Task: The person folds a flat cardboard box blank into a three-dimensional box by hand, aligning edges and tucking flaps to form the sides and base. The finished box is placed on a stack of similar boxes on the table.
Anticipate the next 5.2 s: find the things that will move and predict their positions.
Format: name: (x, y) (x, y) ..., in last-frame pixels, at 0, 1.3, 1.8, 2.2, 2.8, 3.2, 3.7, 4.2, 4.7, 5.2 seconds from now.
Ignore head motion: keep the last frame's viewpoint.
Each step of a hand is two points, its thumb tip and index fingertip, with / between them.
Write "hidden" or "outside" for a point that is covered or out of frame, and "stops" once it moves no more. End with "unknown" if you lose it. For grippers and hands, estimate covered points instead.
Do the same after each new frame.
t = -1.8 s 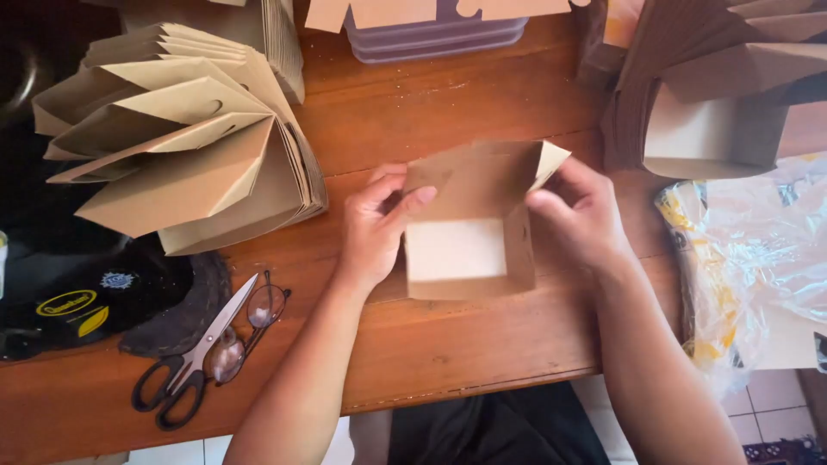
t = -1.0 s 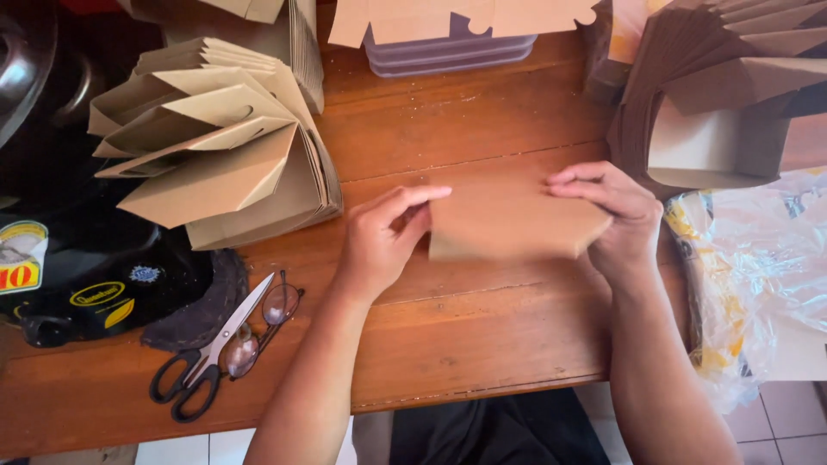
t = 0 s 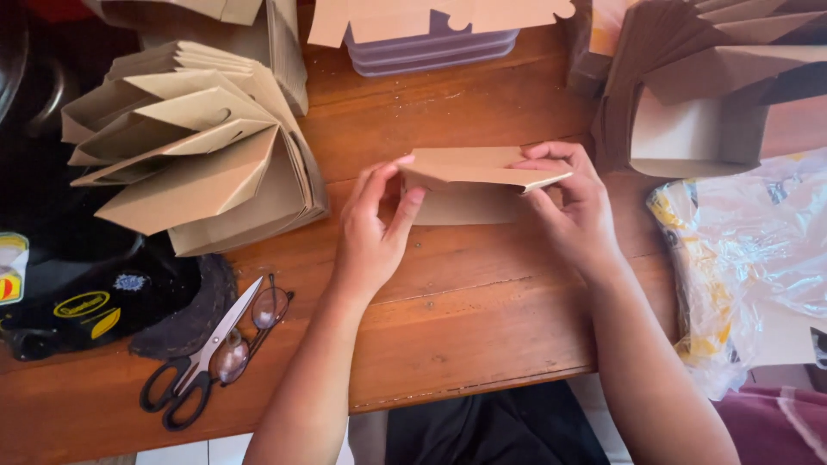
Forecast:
folded brown cardboard box: (476, 183) (730, 93) (721, 114) (700, 115) (689, 128) stops
die-cut cardboard box blank: (782, 284) (782, 284) (782, 284) (782, 284) (782, 284) (787, 265) (788, 260) (781, 270) (787, 286) (808, 349)
left hand: (421, 190)/(408, 156) (641, 119)/(646, 66) (638, 141)/(644, 73) (624, 151)/(635, 74) (792, 327)/(792, 336) (733, 347)/(735, 343) (758, 370)/(759, 358) (761, 380)/(744, 339) (729, 371)/(739, 329) (730, 363)/(731, 326)
right hand: (519, 186)/(519, 163) (808, 107)/outside (776, 153)/(787, 89) (747, 154)/(777, 94) outside (770, 366)/(771, 325) (789, 372)/(775, 340) (822, 361)/(792, 331) outside outside

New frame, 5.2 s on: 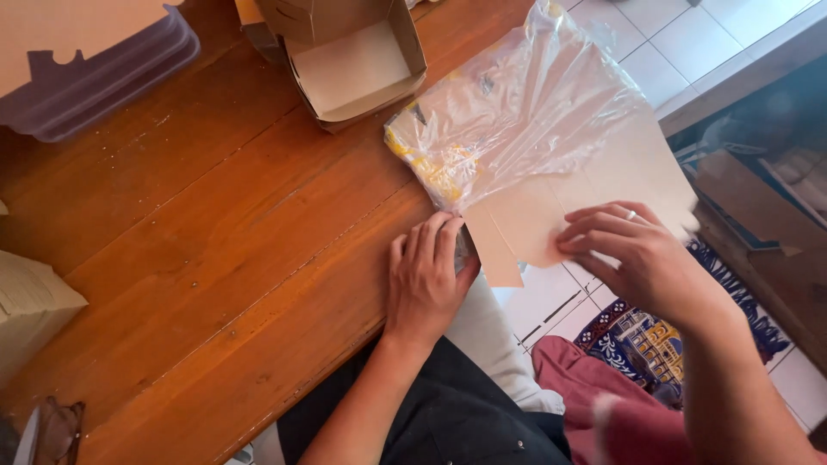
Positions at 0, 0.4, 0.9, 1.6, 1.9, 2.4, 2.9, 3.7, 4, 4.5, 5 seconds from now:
die-cut cardboard box blank: (575, 194) (615, 246) (432, 299) (259, 293) (268, 286) (265, 288) (267, 292) (249, 307) (254, 294) (259, 295) (253, 303)
left hand: (477, 249)/(460, 219) (471, 285)/(482, 274) (288, 434)/(303, 376) (225, 410)/(229, 396) (226, 387)/(220, 389) (247, 397)/(225, 379) (297, 403)/(268, 374) (236, 386)/(233, 365) (247, 373)/(221, 347) (303, 374)/(272, 357) (259, 382)/(262, 360)
right hand: (566, 264)/(560, 255) (588, 306)/(577, 287) outside/(420, 397) (285, 425)/(255, 366) (298, 408)/(262, 363) (299, 407)/(267, 366) (291, 409)/(265, 363) (276, 360)/(263, 337) (282, 345)/(265, 312) (285, 346)/(267, 313) (323, 388)/(290, 323)

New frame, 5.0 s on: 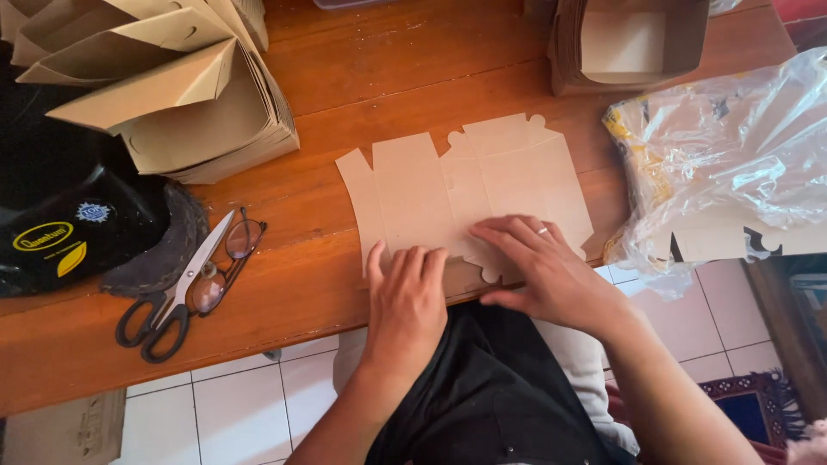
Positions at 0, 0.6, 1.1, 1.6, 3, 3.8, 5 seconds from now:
die-cut cardboard box blank: (465, 204) (464, 212) (457, 214) (458, 212) (453, 212) (453, 213) (441, 238)
left hand: (431, 274)/(444, 255) (433, 290)/(432, 296) (424, 286)/(445, 274) (474, 282)/(459, 271) (542, 295)/(518, 258) (519, 270)/(521, 268) (492, 290)/(509, 279)
right hand: (480, 306)/(477, 238) (477, 278)/(474, 279) (481, 257)/(474, 236) (481, 258)/(486, 219) (523, 250)/(539, 198) (549, 252)/(550, 244) (511, 184)/(510, 139)

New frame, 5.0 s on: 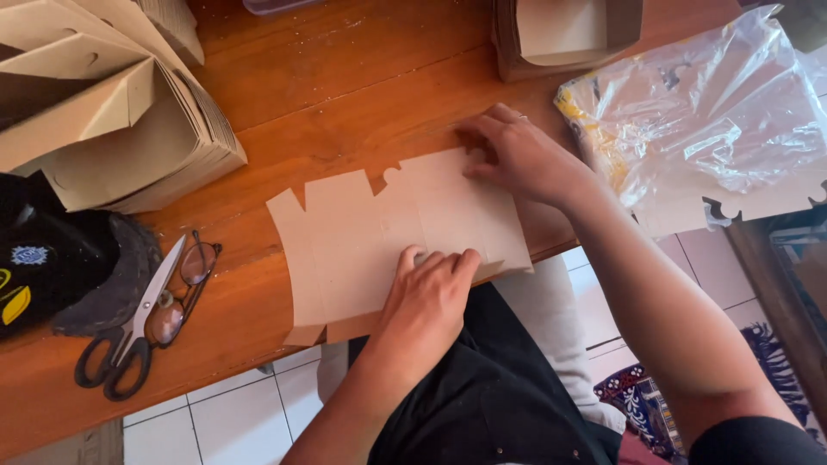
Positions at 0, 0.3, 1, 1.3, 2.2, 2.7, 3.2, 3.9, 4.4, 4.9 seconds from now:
left hand: (456, 287)/(471, 274) (444, 286)/(464, 270) (451, 287)/(463, 271) (450, 286)/(464, 270) (454, 283)/(461, 260) (464, 277)/(447, 242) (468, 274)/(442, 241) (464, 277)/(434, 200) (496, 265)/(451, 221) (493, 262)/(454, 225)
right hand: (468, 175)/(462, 130) (482, 187)/(485, 155) (497, 191)/(500, 156) (491, 192)/(492, 152) (484, 220)/(483, 192) (471, 202)/(486, 187) (444, 197)/(445, 159) (446, 235)/(448, 209) (405, 187)/(410, 167) (400, 209)/(398, 172)

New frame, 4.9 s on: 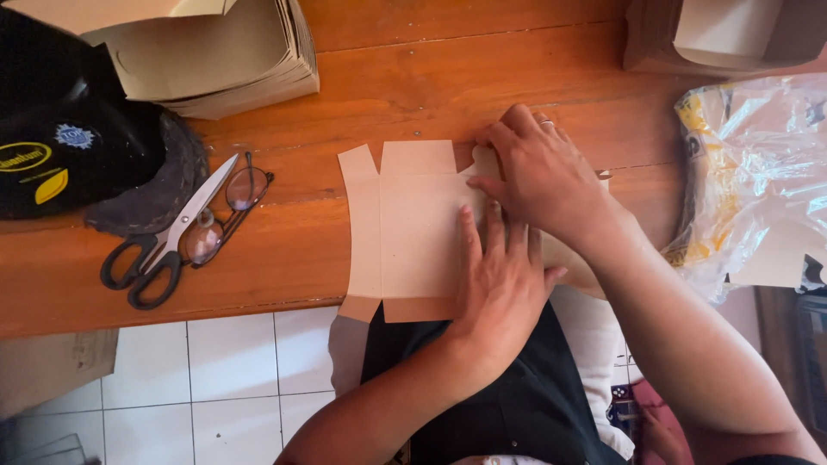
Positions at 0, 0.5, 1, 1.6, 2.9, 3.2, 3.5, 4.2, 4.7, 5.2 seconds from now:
die-cut cardboard box blank: (468, 229) (468, 230) (468, 232) (488, 218) (495, 221) (499, 222) (499, 218) (501, 231) (508, 225) (513, 222)
left hand: (560, 268)/(529, 219) (559, 271)/(531, 228) (557, 264)/(535, 222) (583, 274)/(544, 262) (425, 195)/(420, 148) (427, 195)/(417, 145) (422, 194)/(396, 150) (431, 197)/(429, 198) (406, 212)/(415, 179) (405, 229)/(390, 196)
right hand: (476, 187)/(485, 146) (476, 203)/(485, 191) (467, 205)/(469, 197) (476, 176)/(493, 179) (451, 190)/(453, 144) (452, 191)/(453, 146) (449, 189)/(445, 144) (456, 195)/(457, 179) (435, 229)/(441, 181) (440, 239)/(426, 190)

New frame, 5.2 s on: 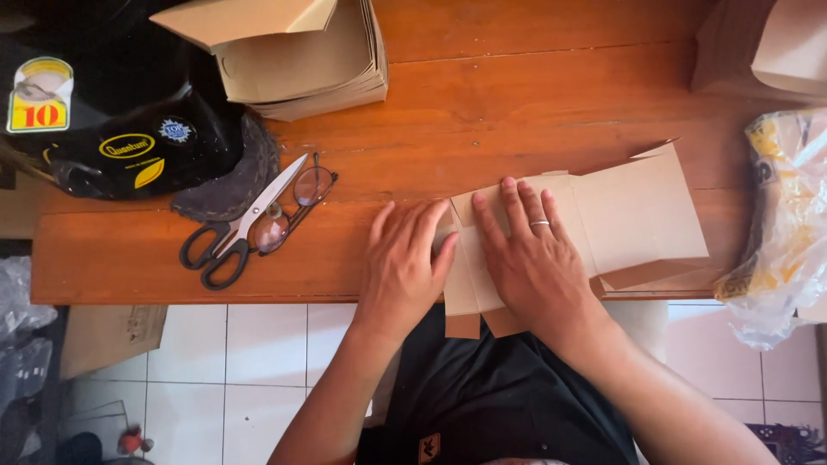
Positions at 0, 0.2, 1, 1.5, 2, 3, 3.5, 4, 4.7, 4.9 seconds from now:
die-cut cardboard box blank: (566, 236) (566, 236) (566, 191) (564, 196) (561, 185) (564, 179) (566, 214) (572, 219) (591, 192) (591, 184)
left hand: (459, 235)/(448, 203) (455, 238)/(453, 203) (473, 285)/(468, 254) (486, 317)/(481, 265) (525, 299)/(519, 280) (499, 251)/(487, 238) (453, 218)/(530, 217) (468, 253)/(500, 230) (533, 241)/(529, 227) (532, 221)/(469, 225)
right hand: (488, 247)/(479, 200) (489, 246)/(479, 197) (526, 256)/(523, 212) (616, 322)/(604, 295) (603, 296)/(592, 279) (604, 284)/(613, 257) (641, 328)/(652, 322) (687, 271)/(615, 233) (633, 250)/(665, 251) (633, 238)/(653, 241)

